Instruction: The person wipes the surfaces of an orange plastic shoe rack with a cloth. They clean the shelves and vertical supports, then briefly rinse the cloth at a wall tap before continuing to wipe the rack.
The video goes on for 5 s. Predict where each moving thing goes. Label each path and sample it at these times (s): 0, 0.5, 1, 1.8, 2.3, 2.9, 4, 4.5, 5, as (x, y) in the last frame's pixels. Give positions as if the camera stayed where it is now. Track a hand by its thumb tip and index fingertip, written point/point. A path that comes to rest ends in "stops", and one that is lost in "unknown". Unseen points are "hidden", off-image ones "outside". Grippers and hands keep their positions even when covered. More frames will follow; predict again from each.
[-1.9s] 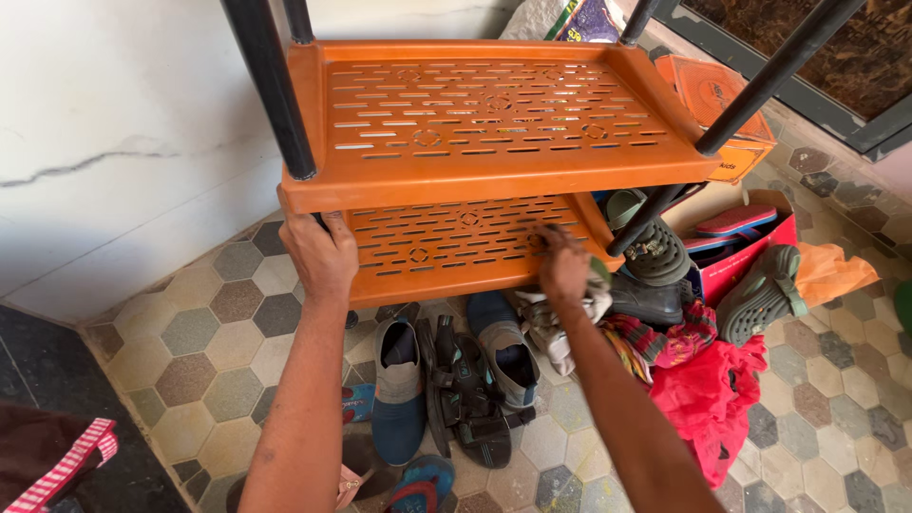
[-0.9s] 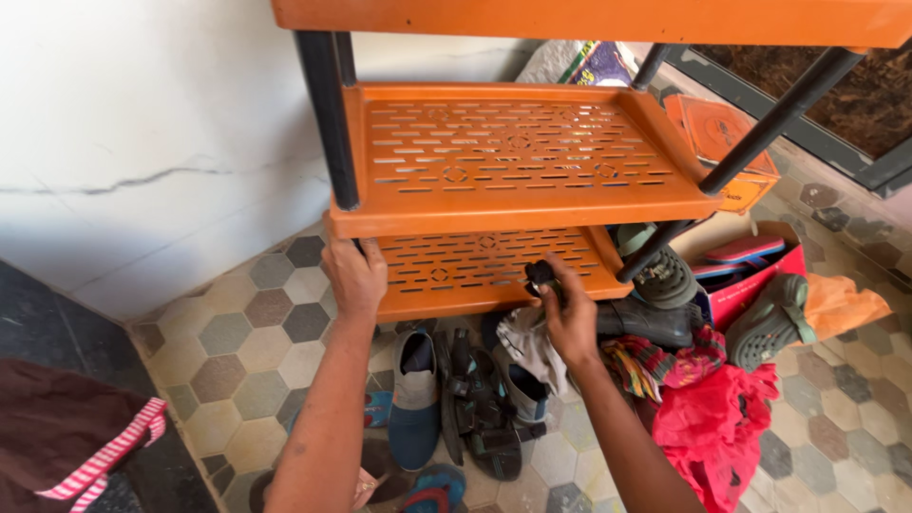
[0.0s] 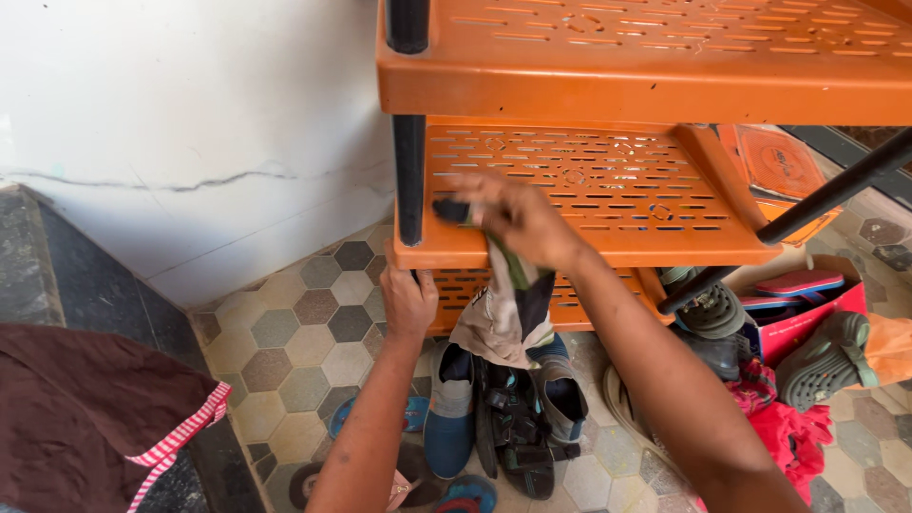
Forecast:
beige, black and green cloth: (506, 296) (481, 282) (481, 285) (472, 313) (481, 341) (648, 335) (665, 320) (645, 330) (685, 287)
left hand: (424, 256)/(415, 240) (430, 260)/(411, 243) (428, 265)/(420, 247) (425, 267)/(408, 242) (425, 276)/(417, 259) (429, 285)/(415, 264) (476, 275)/(483, 260) (526, 290)/(505, 233) (618, 295)/(581, 242)
right hand: (476, 216)/(449, 198) (429, 126)/(439, 103) (425, 146)/(427, 135) (472, 222)/(456, 201) (474, 262)/(469, 225) (717, 224)/(726, 191) (726, 238)/(725, 214) (663, 244)/(650, 211) (694, 121)/(697, 110)

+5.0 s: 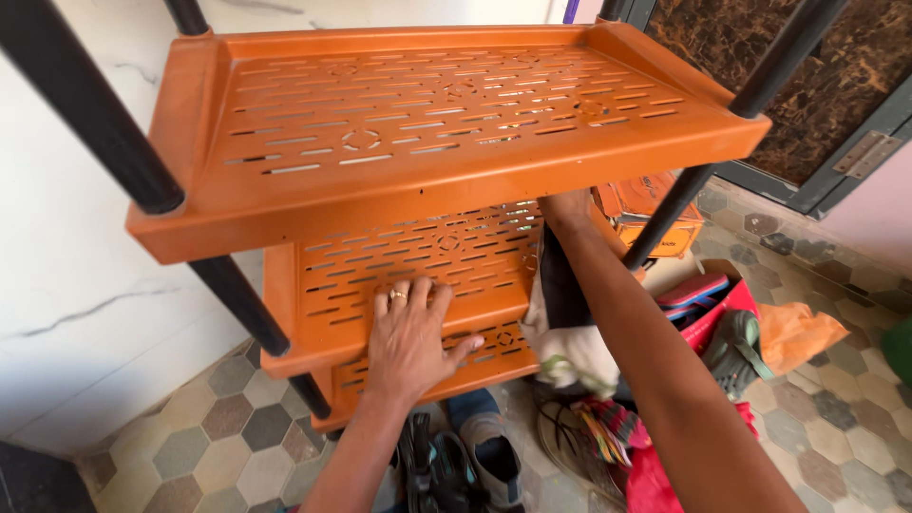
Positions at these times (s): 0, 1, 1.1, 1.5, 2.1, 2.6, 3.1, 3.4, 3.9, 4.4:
beige, black and green cloth: (561, 313) (561, 320) (561, 318) (560, 317) (549, 328) (565, 333) (562, 333) (543, 341) (560, 374) (541, 388)
left hand: (479, 344)/(439, 296) (465, 338)/(437, 299) (464, 337)/(438, 300) (465, 337)/(440, 300) (468, 330)/(440, 294) (465, 335)/(440, 295) (462, 330)/(439, 294) (459, 330)/(435, 291) stops
right hand: (538, 160)/(540, 150) (469, 189)/(469, 167) (472, 184)/(471, 163) (499, 168)/(500, 141) (557, 231)/(566, 221) (574, 207)/(582, 204) (526, 213)/(558, 177) (546, 240)/(587, 220) (619, 285)/(624, 271) (539, 310)/(532, 289)

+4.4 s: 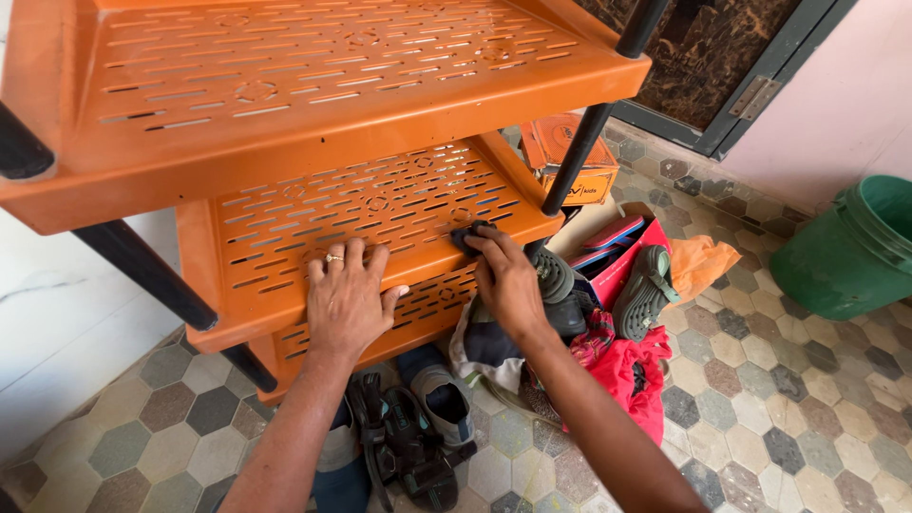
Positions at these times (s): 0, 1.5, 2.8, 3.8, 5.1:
beige, black and green cloth: (489, 333) (451, 314) (332, 286) (324, 275) (296, 295)
left hand: (402, 289)/(376, 255) (354, 297)/(330, 263) (230, 197)/(198, 203) (210, 204)/(193, 200) (194, 218)/(183, 212)
right hand: (484, 259)/(475, 239) (465, 213)/(474, 181) (287, 161)/(272, 158) (240, 131)/(243, 123) (196, 229)/(173, 201)

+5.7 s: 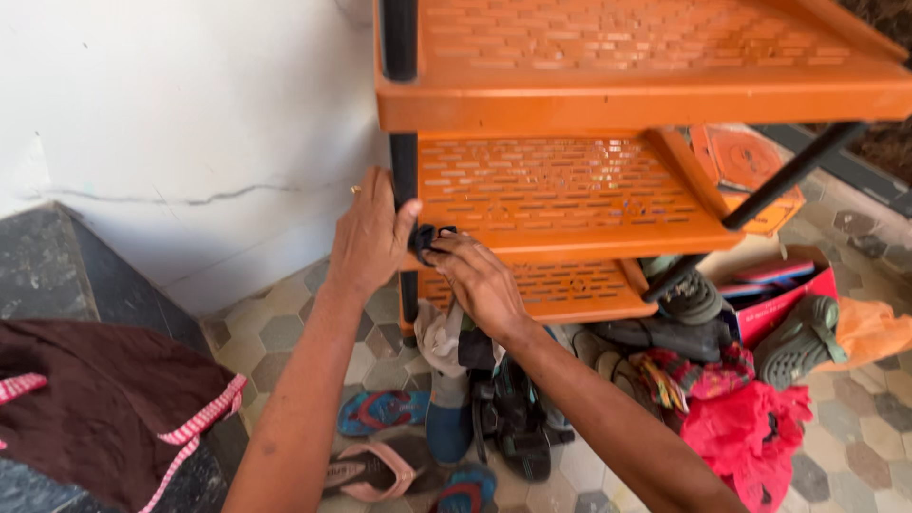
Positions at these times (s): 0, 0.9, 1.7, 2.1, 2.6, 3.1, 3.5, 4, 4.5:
beige, black and green cloth: (450, 336) (510, 314) (508, 303) (539, 279) (483, 207) (512, 165) (512, 153) (506, 149) (501, 160)
left hand: (421, 197)/(395, 181) (417, 197)/(389, 183) (413, 189)/(389, 177) (401, 86)/(367, 16) (449, 34)/(397, 4) (441, 51)/(411, 33) (442, 44)/(410, 52) (433, 48)/(410, 53) (430, 38)/(406, 51)
right hand: (438, 273)/(426, 254) (583, 266)/(561, 242) (532, 250)/(520, 222) (565, 133)/(556, 93) (486, 27)/outside outside outside outside outside

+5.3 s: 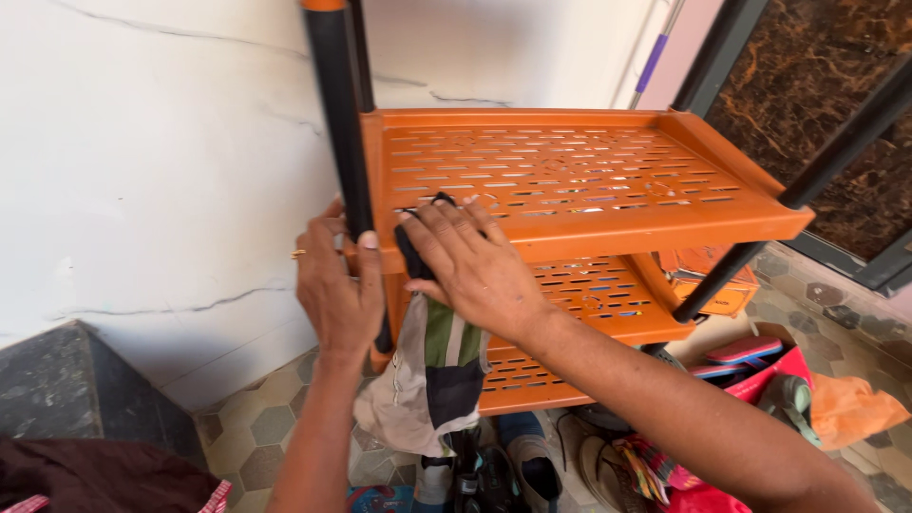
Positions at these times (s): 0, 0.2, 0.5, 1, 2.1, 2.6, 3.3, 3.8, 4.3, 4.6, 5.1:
beige, black and green cloth: (428, 363) (469, 349) (575, 346) (692, 301) (688, 240) (673, 241) (620, 328) (695, 329) (611, 346) (584, 335) (474, 356)
left hand: (368, 225)/(350, 229) (362, 228)/(341, 233) (363, 234)/(340, 240) (557, 266)/(550, 230) (595, 260)/(595, 194) (609, 266)/(584, 203) (573, 277)/(584, 156) (562, 286)/(578, 154) (578, 210)/(543, 134) (378, 183)/(339, 162) (370, 189)/(352, 172)
right hand: (408, 289)/(410, 212) (488, 280)/(501, 207) (601, 269)/(615, 200) (759, 149)/(768, 125) (637, 122)/(659, 101) (616, 135)/(606, 118) (598, 248)/(587, 213) (723, 219)/(722, 196) (595, 218)/(588, 204) (589, 204)/(574, 197) (401, 237)/(400, 201)

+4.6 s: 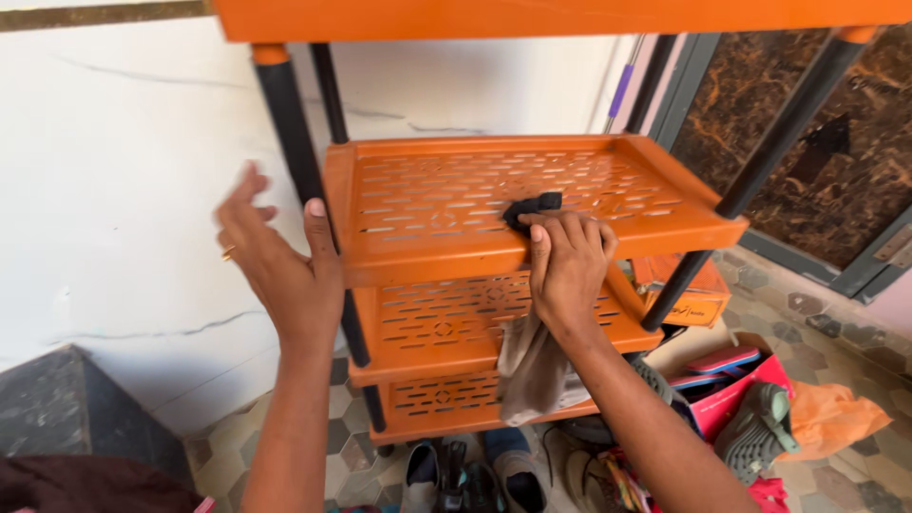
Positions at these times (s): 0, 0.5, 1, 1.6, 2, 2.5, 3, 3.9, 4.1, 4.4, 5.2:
beige, black and green cloth: (534, 356) (416, 376) (475, 348) (561, 344) (443, 381) (370, 352) (349, 366) (407, 359) (453, 357) (406, 360) (648, 319)
left hand: (315, 202)/(276, 181) (315, 207)/(299, 191) (313, 209)/(289, 189) (314, 194)/(294, 179) (338, 195)/(318, 183) (334, 197)/(336, 171) (264, 186)/(291, 164) (331, 205)/(330, 192) (361, 215)/(325, 202) (356, 212)/(323, 197) (353, 215)/(318, 202)
right hand: (538, 224)/(526, 218) (347, 255)/(346, 220) (489, 248)/(490, 210) (611, 203)/(598, 189) (375, 254)/(373, 215) (379, 280)/(345, 261) (341, 257)/(327, 195) (451, 237)/(463, 219) (454, 235)/(455, 203) (359, 271)/(370, 218) (666, 242)/(698, 202)

